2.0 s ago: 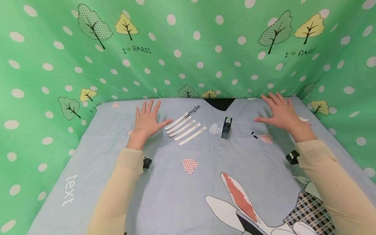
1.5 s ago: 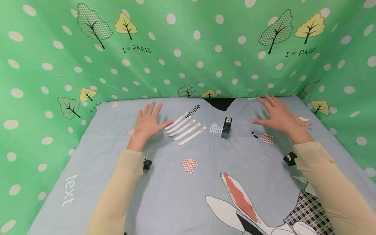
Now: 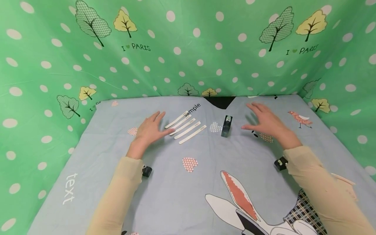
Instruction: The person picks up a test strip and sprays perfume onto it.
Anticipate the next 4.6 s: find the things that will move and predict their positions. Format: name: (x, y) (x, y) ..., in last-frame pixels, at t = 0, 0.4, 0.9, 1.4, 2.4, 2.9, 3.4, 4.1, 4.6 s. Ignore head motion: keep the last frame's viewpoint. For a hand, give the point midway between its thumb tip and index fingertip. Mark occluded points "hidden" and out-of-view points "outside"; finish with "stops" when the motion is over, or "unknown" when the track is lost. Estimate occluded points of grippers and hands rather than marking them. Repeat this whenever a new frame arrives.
left hand: (166, 121) (168, 123) (170, 126) (175, 128) (179, 134) (181, 136) (182, 137) (182, 138) (181, 141)
right hand: (244, 116) (239, 118) (234, 121) unknown

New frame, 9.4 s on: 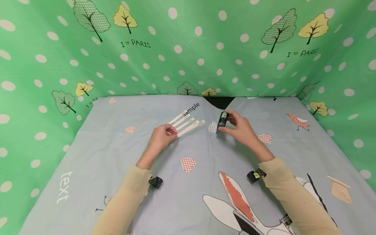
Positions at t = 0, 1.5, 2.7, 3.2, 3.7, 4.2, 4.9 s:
white paper test strip: (190, 129) (189, 122) (187, 114) (189, 112) (191, 111) (190, 111) (187, 111)
left hand: (174, 135) (173, 129) (171, 121) (172, 121) (173, 120) (173, 119) (170, 119)
right hand: (220, 119) (226, 111) (223, 110) (218, 114) (215, 116) stops

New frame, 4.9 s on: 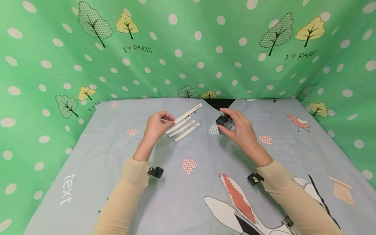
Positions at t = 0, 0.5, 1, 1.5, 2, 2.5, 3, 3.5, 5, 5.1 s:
white paper test strip: (187, 113) (185, 113) (183, 112) (181, 112) (177, 113) (172, 112) (165, 114) (157, 116) (154, 122) (154, 122)
left hand: (171, 121) (170, 121) (167, 120) (164, 119) (160, 118) (154, 117) (148, 120) (141, 121) (134, 124) (134, 124)

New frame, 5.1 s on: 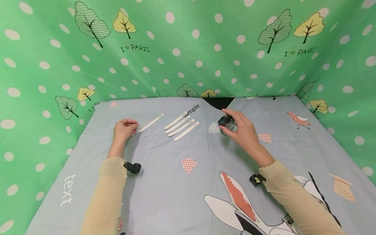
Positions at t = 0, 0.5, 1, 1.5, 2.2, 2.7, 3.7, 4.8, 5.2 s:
left hand: (133, 124) (136, 123) (141, 123) (147, 124) (155, 126) (159, 128) (165, 131) (169, 136) (171, 137)

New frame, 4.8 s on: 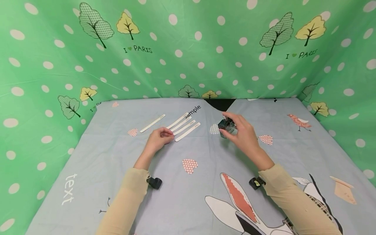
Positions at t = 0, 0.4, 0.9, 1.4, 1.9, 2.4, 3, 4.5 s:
white paper test strip: (188, 132) (188, 132) (188, 132) (189, 132) (189, 132) (189, 130) (188, 128) (188, 122)

